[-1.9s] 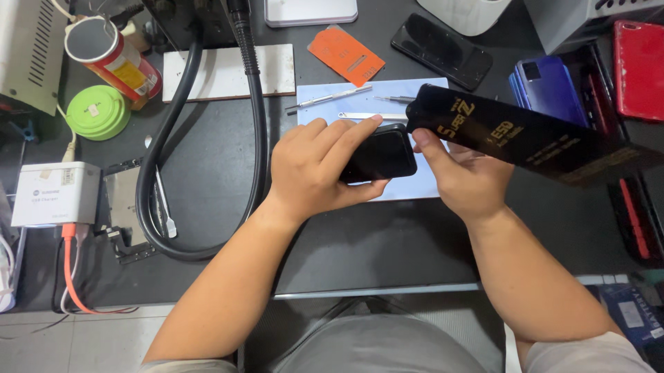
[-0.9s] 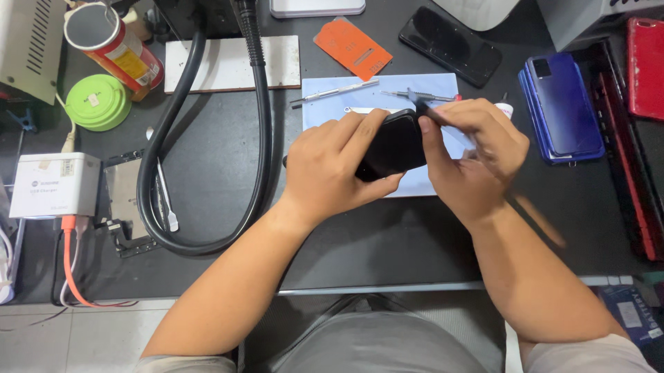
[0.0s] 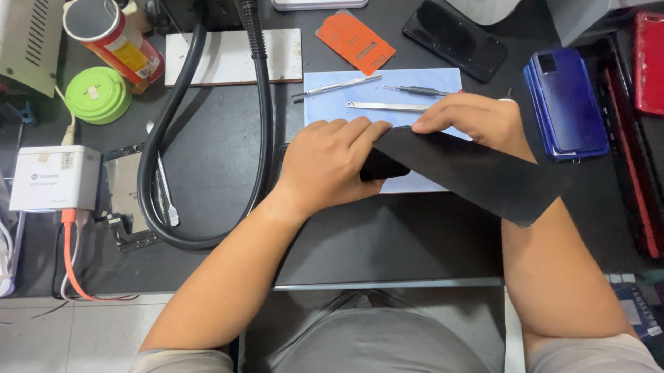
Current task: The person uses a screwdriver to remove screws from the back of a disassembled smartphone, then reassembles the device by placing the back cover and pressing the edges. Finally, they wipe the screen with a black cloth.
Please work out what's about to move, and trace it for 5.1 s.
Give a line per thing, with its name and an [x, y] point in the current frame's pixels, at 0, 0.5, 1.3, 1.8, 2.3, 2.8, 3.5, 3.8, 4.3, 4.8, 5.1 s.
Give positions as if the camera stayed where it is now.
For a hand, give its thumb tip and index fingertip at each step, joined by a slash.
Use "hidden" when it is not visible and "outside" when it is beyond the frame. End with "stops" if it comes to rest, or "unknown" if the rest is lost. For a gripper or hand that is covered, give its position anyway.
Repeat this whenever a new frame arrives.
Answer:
black smartphone: [371, 166] [366, 171] hidden hidden [367, 166] [370, 151] [328, 98] [304, 89] [352, 113] [349, 124] [349, 125]
black plastic sheet with gold lettering: [472, 174] [464, 201] [456, 216] [458, 210] [450, 215] [440, 228] [439, 148] [438, 95] [430, 173] [423, 194] [418, 199]
left hand: [381, 180]/[384, 126] [375, 185]/[389, 129] [363, 191]/[392, 148] [371, 164]/[403, 151] [383, 160]/[402, 178] [374, 192]/[410, 164] [338, 94]/[318, 70] [314, 75]/[286, 52] [366, 116]/[350, 89] [370, 114]/[348, 91] [369, 116]/[345, 91]
right hand: [418, 149]/[423, 128] [423, 173]/[420, 145] [424, 168]/[411, 153] [419, 169]/[409, 152] [421, 164]/[404, 150] [402, 171]/[410, 148] [378, 129]/[387, 114] [419, 162]/[408, 123] [403, 179]/[402, 164] [385, 175]/[386, 178] [380, 172]/[382, 178]

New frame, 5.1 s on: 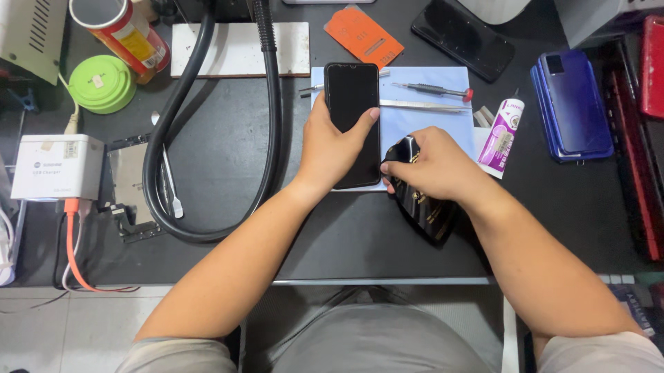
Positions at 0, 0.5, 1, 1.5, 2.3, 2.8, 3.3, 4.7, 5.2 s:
black smartphone: [354, 121] [355, 121] [344, 108] [343, 108] [346, 110] [351, 113] [346, 112] [319, 87] [339, 89]
black plastic sheet with gold lettering: [421, 195] [422, 196] [411, 163] [424, 172] [424, 189] [416, 193] [427, 193] [427, 164] [442, 140]
left hand: [374, 112]/[351, 88] [375, 114]/[355, 91] [369, 98]/[347, 83] [369, 101]/[340, 75] [388, 123]/[322, 87] [392, 127]/[329, 90] [390, 133]/[333, 78] [358, 116]/[291, 50] [375, 132]/[321, 49]
right hand: [384, 168]/[386, 174] [383, 170]/[385, 175] [390, 154]/[394, 152] [394, 149]/[395, 151] [392, 152]/[392, 147] [396, 151]/[395, 141] [395, 154]/[396, 146] [408, 144]/[418, 116] [427, 112]/[433, 90]

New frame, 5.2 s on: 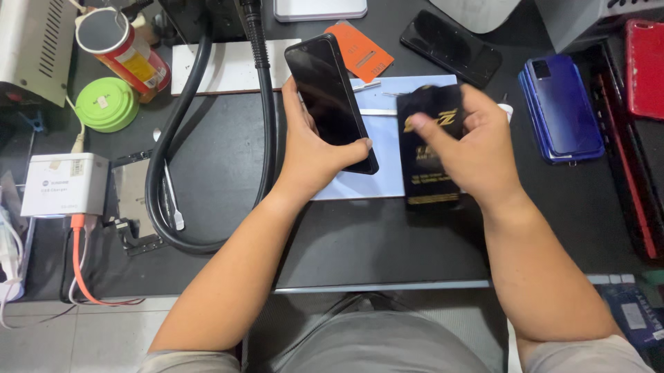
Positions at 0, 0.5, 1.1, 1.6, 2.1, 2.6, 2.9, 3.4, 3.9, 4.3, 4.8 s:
black smartphone: [330, 102] [316, 97] [340, 113] [335, 109] [342, 112] [338, 109] [334, 107] [334, 106] [331, 106] stops
black plastic sheet with gold lettering: [432, 147] [453, 120] [466, 151] [504, 109] [466, 130] [454, 121] [468, 96] [466, 94] [472, 93] [450, 126] [404, 167]
left hand: [366, 142]/[311, 65] [349, 124]/[300, 71] [370, 139]/[324, 92] [374, 142]/[307, 85] [382, 145]/[318, 84] [377, 140]/[310, 84] [380, 137]/[309, 85] [380, 141]/[310, 85] [366, 131]/[317, 90] [355, 113]/[309, 84] [364, 139]/[305, 89]
right hand: [416, 121]/[421, 99] [453, 91]/[464, 46] [387, 151]/[395, 144] [416, 137]/[412, 132] [396, 138]/[395, 139] [404, 120]/[392, 110] [390, 135]/[390, 128] [387, 138]/[392, 132] [392, 142]/[399, 136] [388, 148]/[393, 141] [390, 142]/[392, 134]

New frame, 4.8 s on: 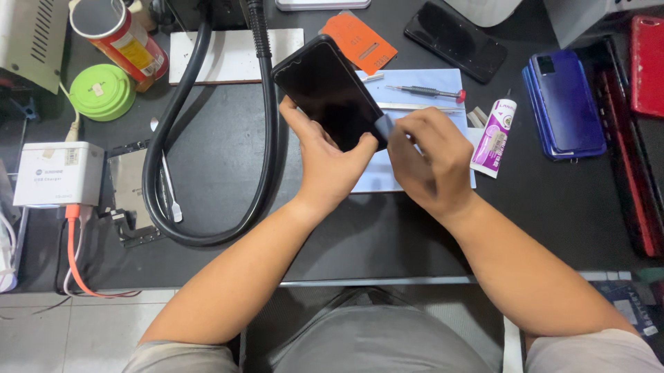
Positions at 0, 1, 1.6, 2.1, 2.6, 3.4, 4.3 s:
black smartphone: [330, 96] [331, 105] [336, 102] [335, 104] [328, 91] [343, 99] [343, 108]
black plastic sheet with gold lettering: [410, 161] [445, 112] [430, 153] [375, 183] [476, 191] [471, 123] [456, 155]
left hand: [368, 132]/[308, 78] [374, 132]/[315, 89] [392, 141]/[321, 84] [386, 135]/[320, 85] [381, 132]/[305, 70] [399, 137]/[323, 82] [396, 135]/[318, 87]
right hand: [395, 135]/[399, 127] [390, 132]/[395, 125] [393, 135]/[398, 135] [389, 154]/[395, 137] [422, 133]/[433, 134] [393, 133]/[404, 122] [383, 138]/[391, 131]

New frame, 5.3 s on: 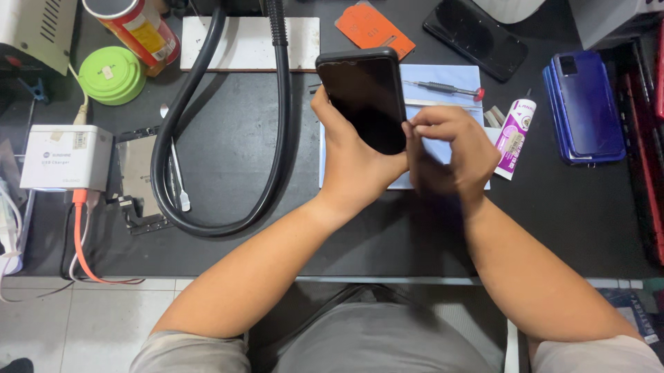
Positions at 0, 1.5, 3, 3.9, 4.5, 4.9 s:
black smartphone: [365, 102] [393, 111] [412, 112] [413, 120] [411, 120] [406, 128]
black plastic sheet with gold lettering: [438, 197] [492, 170] [570, 104] [571, 87] [567, 86] [527, 71]
left hand: [414, 127]/[341, 85] [431, 162]/[366, 83] [420, 166]/[374, 75] [428, 182]/[391, 85] [430, 178]/[385, 87] [428, 187]/[373, 103]
right hand: [410, 119]/[426, 129] [426, 111]/[447, 120] [461, 97]/[469, 106] [465, 97]/[476, 102] [456, 104]/[482, 104] [453, 96]/[498, 89]

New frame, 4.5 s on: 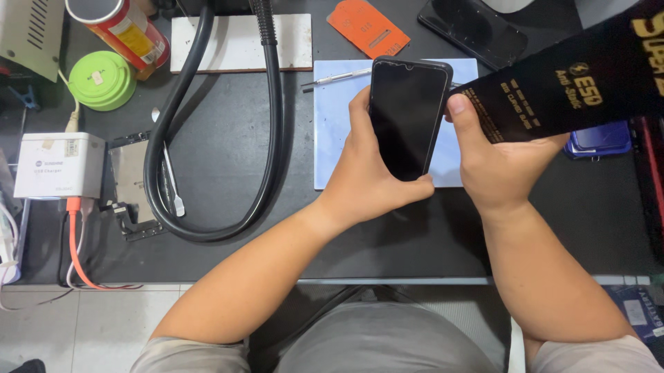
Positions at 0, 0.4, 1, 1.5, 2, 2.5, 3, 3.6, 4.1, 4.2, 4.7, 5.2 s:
black smartphone: [408, 117] [404, 125] [385, 108] [345, 78] [356, 82] [351, 82] [367, 85] [373, 90] [378, 95] [370, 95] [355, 81] [345, 81]
black plastic sheet with gold lettering: [565, 83] [525, 66] [519, 50] [370, 172] [370, 172] [370, 172] [370, 172] [370, 172] [370, 172] [370, 172] [370, 172] [387, 157]
left hand: [428, 177]/[381, 84] [427, 185]/[370, 100] [409, 155]/[371, 88] [371, 111]/[339, 56] [385, 121]/[344, 54] [383, 131]/[330, 49] [389, 150]/[355, 41] [392, 150]/[364, 42] [401, 157]/[361, 45] [399, 149]/[354, 43] [382, 134]/[344, 42] [369, 136]/[338, 40]
right hand: [455, 100]/[481, 99] [452, 91]/[499, 83] [434, 95]/[449, 85] [397, 136]/[422, 83] [404, 143]/[397, 120] [390, 147]/[381, 106] [395, 169]/[383, 106] [403, 165]/[386, 111] [414, 144]/[433, 62] [399, 155]/[425, 69] [408, 124]/[416, 87] [392, 188]/[408, 130]

